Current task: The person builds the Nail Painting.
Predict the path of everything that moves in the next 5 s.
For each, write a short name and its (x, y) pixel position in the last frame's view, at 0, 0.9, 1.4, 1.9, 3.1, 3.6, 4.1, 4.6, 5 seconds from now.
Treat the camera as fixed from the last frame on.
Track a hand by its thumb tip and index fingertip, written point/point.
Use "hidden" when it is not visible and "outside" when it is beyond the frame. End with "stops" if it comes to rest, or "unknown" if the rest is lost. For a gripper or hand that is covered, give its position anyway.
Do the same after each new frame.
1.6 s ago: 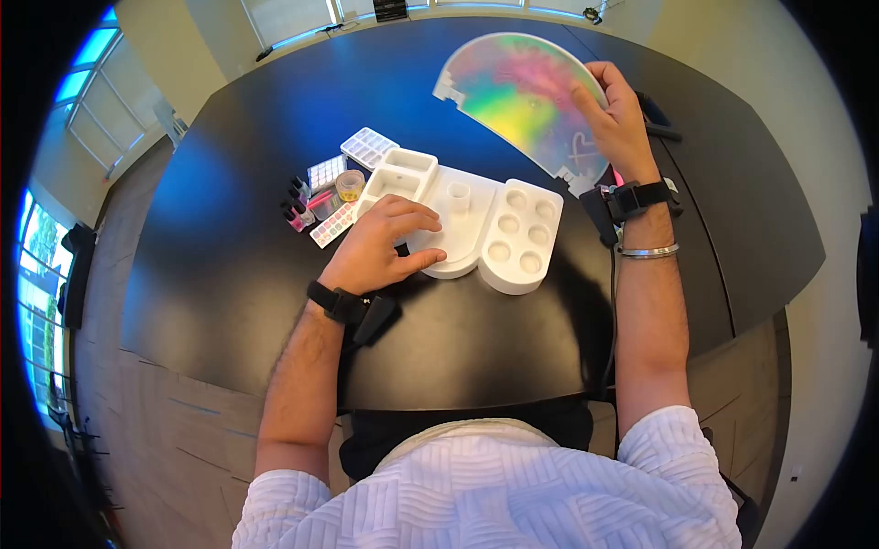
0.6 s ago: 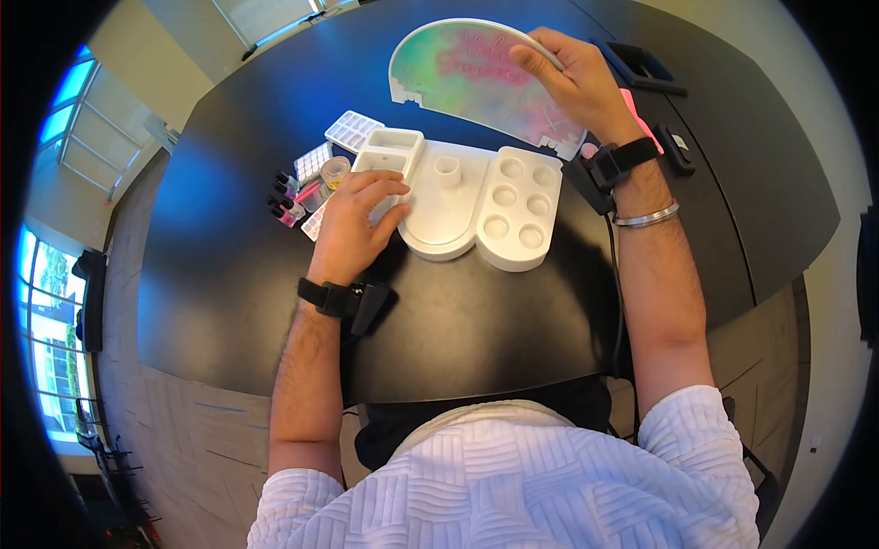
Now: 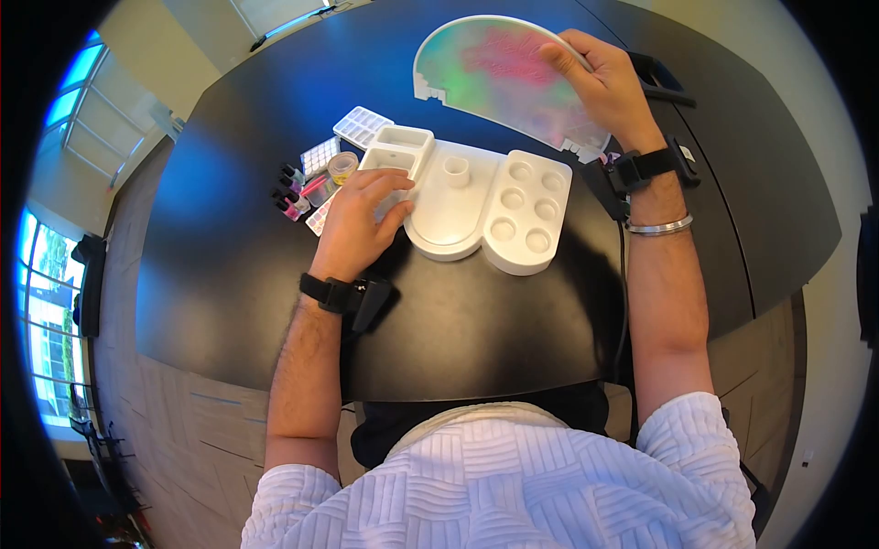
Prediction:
iridescent semicircular backdrop panel: (508, 77) (498, 98) (475, 113) (477, 131) (479, 124) stops
white compartmented nail station base: (455, 196) (455, 196) (455, 196) (455, 211) stops
left hand: (409, 201)/(406, 180) (400, 209)/(411, 186) (401, 208)/(411, 181) (399, 208)/(413, 181) (395, 208)/(407, 182) (394, 205)/(405, 179) (398, 207)/(408, 184) (423, 232)/(416, 184) (432, 276)/(417, 183)
right hand: (541, 49)/(540, 56) (532, 70)/(529, 57) (501, 88)/(503, 69) (485, 110)/(457, 63) (494, 122)/(455, 69) (488, 123)/(459, 73) (484, 122)/(452, 71) (512, 122)/(507, 85) (654, 141)/(666, 134)

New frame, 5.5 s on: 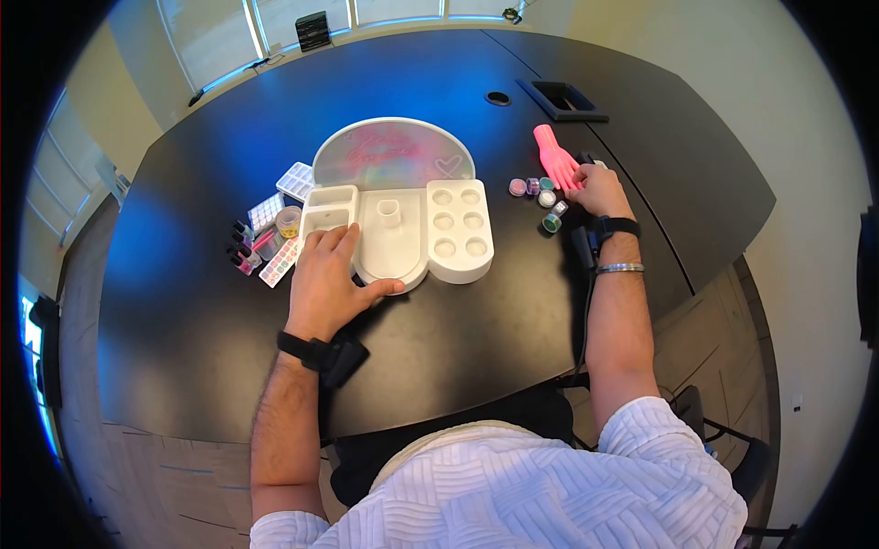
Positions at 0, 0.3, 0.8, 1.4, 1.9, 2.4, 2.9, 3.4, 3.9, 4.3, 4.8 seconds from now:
white compartmented nail station base: (391, 235) (397, 236) (411, 231) stops
pink practice hand model: (558, 159) (567, 158) (584, 122) (378, 218) (374, 218) (376, 217) (378, 212) (383, 212) (389, 216) (390, 217) (409, 213)
left hand: (399, 287)/(352, 221) (387, 265)/(351, 226) (338, 221)/(335, 214) (370, 248)/(369, 211) (370, 242)/(363, 206) (368, 243)/(362, 200) (364, 243)/(360, 205) (364, 240)/(363, 202) (378, 251)/(368, 209) (379, 257)/(370, 214) (349, 232)/(343, 201)
right hand: (567, 192)/(575, 178) (571, 187)/(582, 165) (560, 134)/(572, 119) (411, 271)/(412, 257) (406, 261)/(393, 243) (414, 249)/(397, 228) (419, 243)/(395, 217) (416, 236)/(394, 213) (420, 233)/(399, 217) (425, 233)/(399, 216) (452, 226)/(429, 213)

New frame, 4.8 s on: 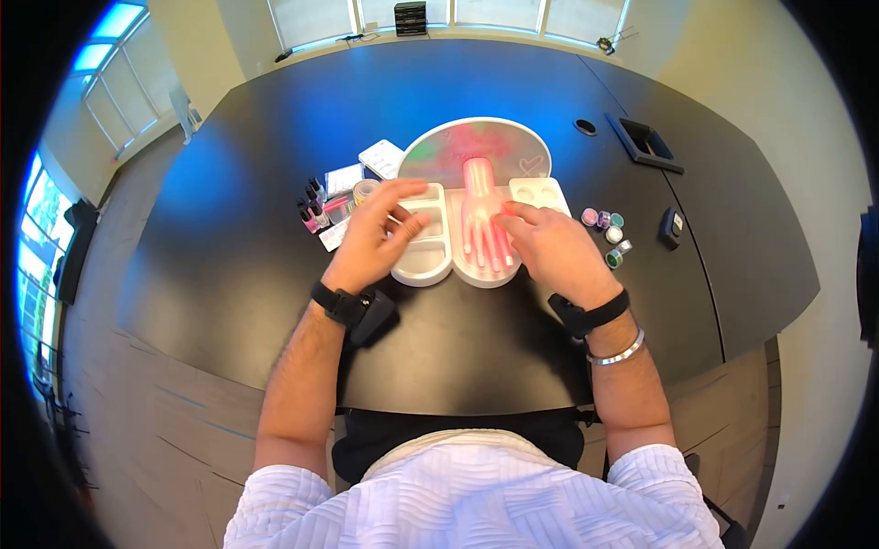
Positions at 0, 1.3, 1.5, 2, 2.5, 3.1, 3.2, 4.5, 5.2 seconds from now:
round clear jar with gold contents: (365, 192) (411, 182) (441, 216) (430, 221) stops
left hand: (425, 214)/(426, 184) (410, 192)/(420, 162) (438, 228)/(451, 200) (423, 237)/(434, 205) (354, 185)/(355, 167) (347, 205)/(354, 193) (352, 204)/(358, 193) (351, 179)/(363, 171) (345, 216)/(347, 198)
right hand: (522, 235)/(504, 217) (520, 239)/(524, 237) (523, 232)/(526, 230) (521, 233)/(523, 231) (519, 234)/(518, 230) (520, 232)/(516, 225) stops

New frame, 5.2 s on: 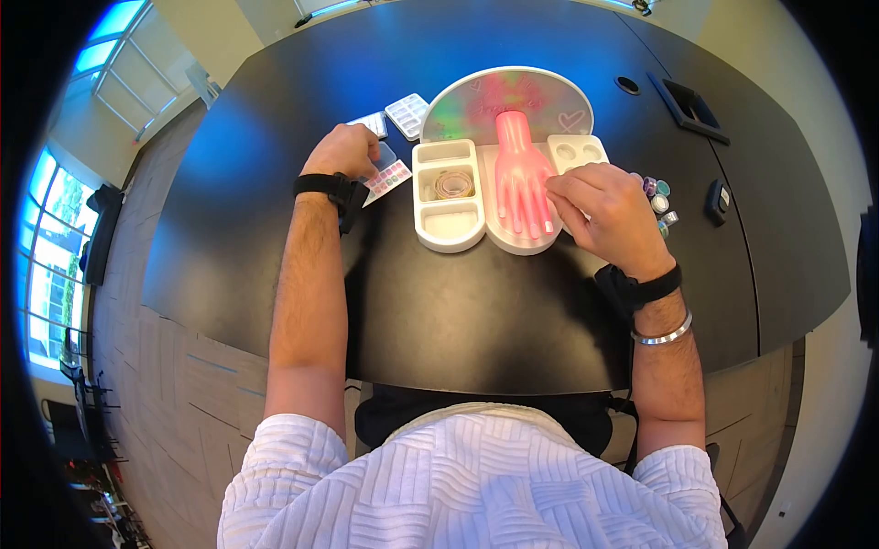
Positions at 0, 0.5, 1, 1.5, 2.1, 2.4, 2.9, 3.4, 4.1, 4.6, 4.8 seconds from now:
small clear square container: (383, 155) (386, 155) (406, 142) (451, 176) (446, 178) stops
clear case of artificial nail tips: (407, 115) (407, 115) (407, 115) (407, 115) (407, 115) (407, 115) (412, 114) (411, 128) (407, 130) (384, 77) (408, 70)
left hand: (367, 175)/(369, 155) (375, 172)/(374, 135) (407, 161)/(417, 113) (439, 193)/(448, 158) (437, 198)/(445, 166) (433, 193)/(440, 162) (392, 128)/(406, 116) (396, 145)/(394, 134) (390, 147)/(381, 119) (361, 63)/(351, 44) (381, 55)/(370, 37)

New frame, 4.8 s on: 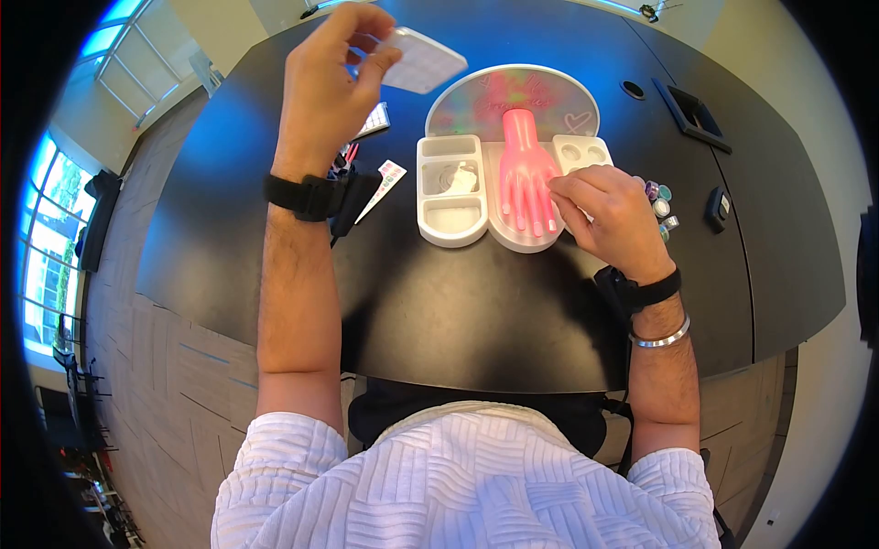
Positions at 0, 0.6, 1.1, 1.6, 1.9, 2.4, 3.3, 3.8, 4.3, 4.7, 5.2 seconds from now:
clear case of artificial nail tips: (419, 62) (446, 128) stops
small clear case of white nail tips: hidden hidden hidden hidden hidden (391, 125) (393, 136) (381, 50) (448, 127) (449, 137) (450, 145)
left hand: (393, 45)/(383, 27) (442, 106)/(446, 95) (442, 107)/(453, 98) (407, 83)/(418, 76) (383, 97)/(395, 89) (390, 126)/(388, 121) (390, 124)/(377, 99) (372, 38)/(363, 31) (443, 119)/(457, 93) (450, 127)/(450, 111) (411, 122)/(409, 112)

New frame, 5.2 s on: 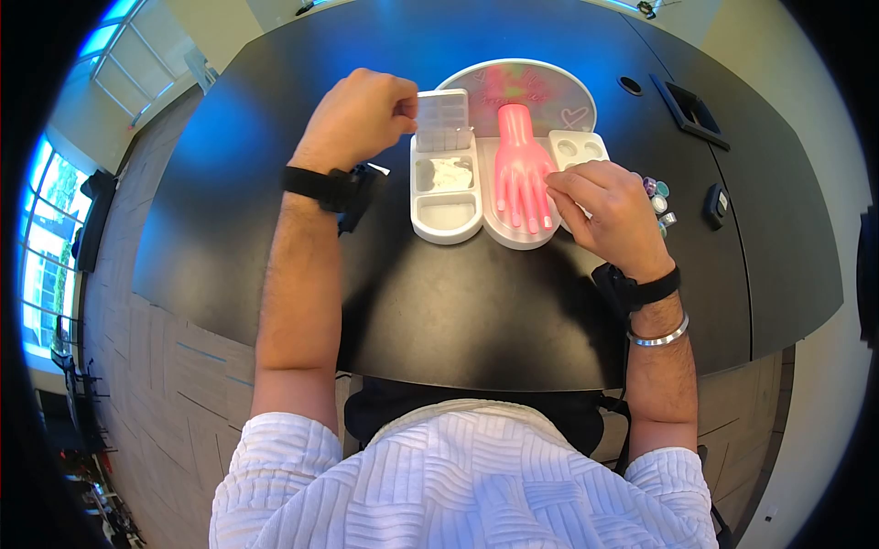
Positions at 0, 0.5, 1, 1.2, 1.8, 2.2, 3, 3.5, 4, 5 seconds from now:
colorful nail sticker sheet: (378, 169) (378, 169) (365, 189) (369, 201) (380, 136) (415, 84) (441, 115) (439, 123) stops
pink tweezers: (351, 152) (351, 152) (351, 152) (351, 152) (351, 152) (351, 152) (351, 152) (351, 152) (359, 158) (372, 166)
left hand: (403, 118)/(401, 109) (373, 183)/(374, 153) (363, 159)/(374, 151) (361, 155)/(372, 154) (357, 104)/(367, 102) (373, 49)/(382, 39) (417, 91)/(420, 84) (387, 99)/(383, 91) (361, 160)/(357, 142) (356, 159)/(364, 151)
right hand: (554, 189)/(556, 180) (550, 192)/(551, 184) (552, 192)/(552, 184) (552, 192)/(552, 186) (559, 194)/(554, 187) (560, 195)/(561, 191) (555, 195)/(555, 190) (531, 238)/(530, 207) (527, 231)/(533, 201) (529, 238)/(538, 205)

